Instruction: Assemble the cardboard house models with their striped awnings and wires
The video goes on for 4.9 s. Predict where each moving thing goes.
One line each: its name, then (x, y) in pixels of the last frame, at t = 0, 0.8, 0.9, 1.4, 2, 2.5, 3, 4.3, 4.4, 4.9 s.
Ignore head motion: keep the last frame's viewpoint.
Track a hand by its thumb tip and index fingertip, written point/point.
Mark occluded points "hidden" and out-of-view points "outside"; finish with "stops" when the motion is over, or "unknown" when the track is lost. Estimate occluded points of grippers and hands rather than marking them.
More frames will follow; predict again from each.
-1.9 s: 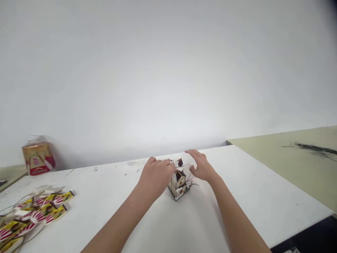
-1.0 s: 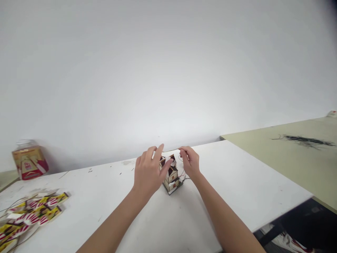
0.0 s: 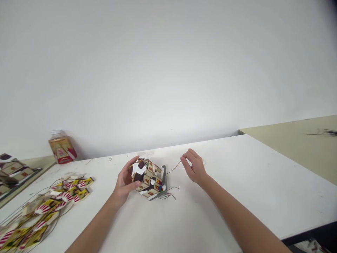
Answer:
striped awning with wire: (203, 162) (198, 160) (198, 160) (195, 162) (196, 162) (194, 163) stops
right hand: (183, 158)/(183, 163) (178, 163)/(178, 167) (177, 164)/(177, 168) (169, 175)/(168, 176) (173, 177)/(165, 180) (171, 175)/(165, 174) (171, 175)/(165, 175) (172, 177)/(166, 179) (172, 177)/(166, 179) (175, 175)/(166, 177)

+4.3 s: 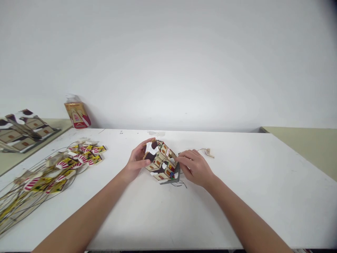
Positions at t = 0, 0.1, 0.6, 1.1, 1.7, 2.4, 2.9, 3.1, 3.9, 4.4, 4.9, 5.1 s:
striped awning with wire: (209, 153) (209, 153) (208, 153) (207, 154) (207, 154) (207, 154) (207, 154) (203, 154) (191, 153) (184, 152) (173, 152) (177, 152)
right hand: (183, 161)/(176, 162) (183, 161)/(176, 162) (186, 161)/(176, 160) (185, 160)/(176, 162) (183, 172)/(175, 164) (180, 165)/(177, 162) (185, 159)/(179, 158) (189, 155)/(184, 156) (190, 150)/(191, 156) (201, 139)/(202, 146) (200, 151)/(205, 153) (193, 154)/(192, 151)

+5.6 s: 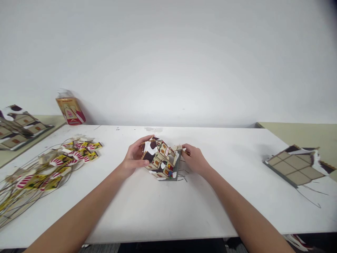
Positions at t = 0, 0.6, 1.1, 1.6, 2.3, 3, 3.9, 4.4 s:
striped awning with wire: (179, 150) (177, 148) (170, 148) (170, 149) (171, 151) (171, 153) (169, 154) (168, 152)
right hand: (184, 152)/(179, 153) (180, 152)/(177, 150) (177, 155)/(170, 151) (176, 156)/(169, 153) (174, 155)/(170, 148) (173, 155)/(170, 154) (179, 155)/(174, 149) (175, 157)/(173, 153)

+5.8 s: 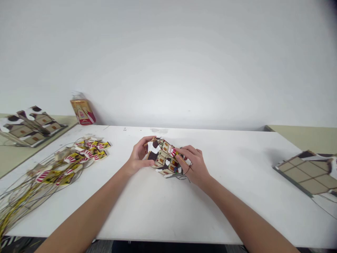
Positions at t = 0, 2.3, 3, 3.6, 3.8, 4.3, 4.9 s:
cardboard house model: (164, 157) outside outside outside outside hidden hidden
striped awning with wire: hidden hidden hidden (54, 154) (70, 139) (207, 158) (266, 194)
left hand: (154, 163)/(156, 138) (26, 140)/(8, 136) (53, 141)/(52, 141) (34, 126)/(32, 126) (52, 117)/(50, 114) (192, 135)/(192, 135) (241, 180)/(239, 175)
right hand: (178, 156)/(174, 151) (180, 160)/(172, 158) (177, 163)/(171, 164) (177, 165)/(172, 167) (178, 164)/(173, 165) (198, 159)/(194, 152) (267, 202)/(251, 187)

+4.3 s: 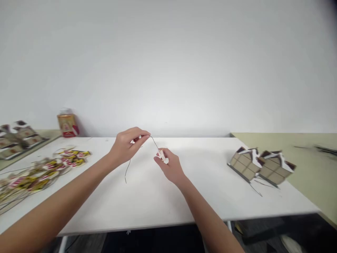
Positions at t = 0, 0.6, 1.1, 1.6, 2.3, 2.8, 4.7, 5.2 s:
striped awning with wire: (162, 155) (206, 180) (239, 188) (248, 195) (259, 203) (270, 212) (187, 156) (155, 178)
cardboard house model: (245, 164) (245, 164) (245, 164) (245, 164) (250, 159) (213, 160) (55, 141) (145, 148)
cardboard house model: (275, 169) (275, 169) (275, 169) (275, 169) (275, 169) (252, 162) (177, 151) (177, 151)
left hand: (147, 137)/(149, 137) (193, 173)/(194, 171) (204, 162)/(196, 168) (247, 191)/(246, 194) (276, 169)/(266, 149) (218, 164)/(223, 149) outside (150, 150)/(141, 139)
right hand: (157, 157)/(157, 153) (200, 183)/(195, 176) (250, 197)/(246, 189) (252, 193)/(253, 177) (300, 183)/(308, 186) (254, 157)/(261, 153) (186, 115)/(191, 126) (153, 132)/(155, 142)

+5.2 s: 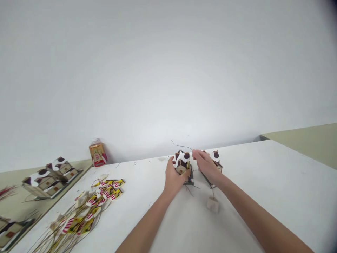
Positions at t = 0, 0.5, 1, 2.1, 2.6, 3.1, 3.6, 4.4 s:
cardboard house model: (183, 167) (170, 170) (168, 170) (169, 169) (174, 175) (174, 173) (174, 174) (173, 176)
left hand: (189, 169)/(175, 157) (164, 167)/(165, 167) (162, 167)/(162, 167) (164, 171)/(159, 166) (170, 177)/(166, 168) (167, 173)/(165, 170) (168, 172)/(167, 170) (169, 173)/(168, 173)
right hand: (193, 149)/(196, 160) (196, 159)/(194, 161) (191, 170)/(188, 167) (187, 175)/(186, 174) (185, 176)/(185, 177) (188, 182)/(183, 181) (186, 183)/(183, 179) (190, 178)/(185, 177)

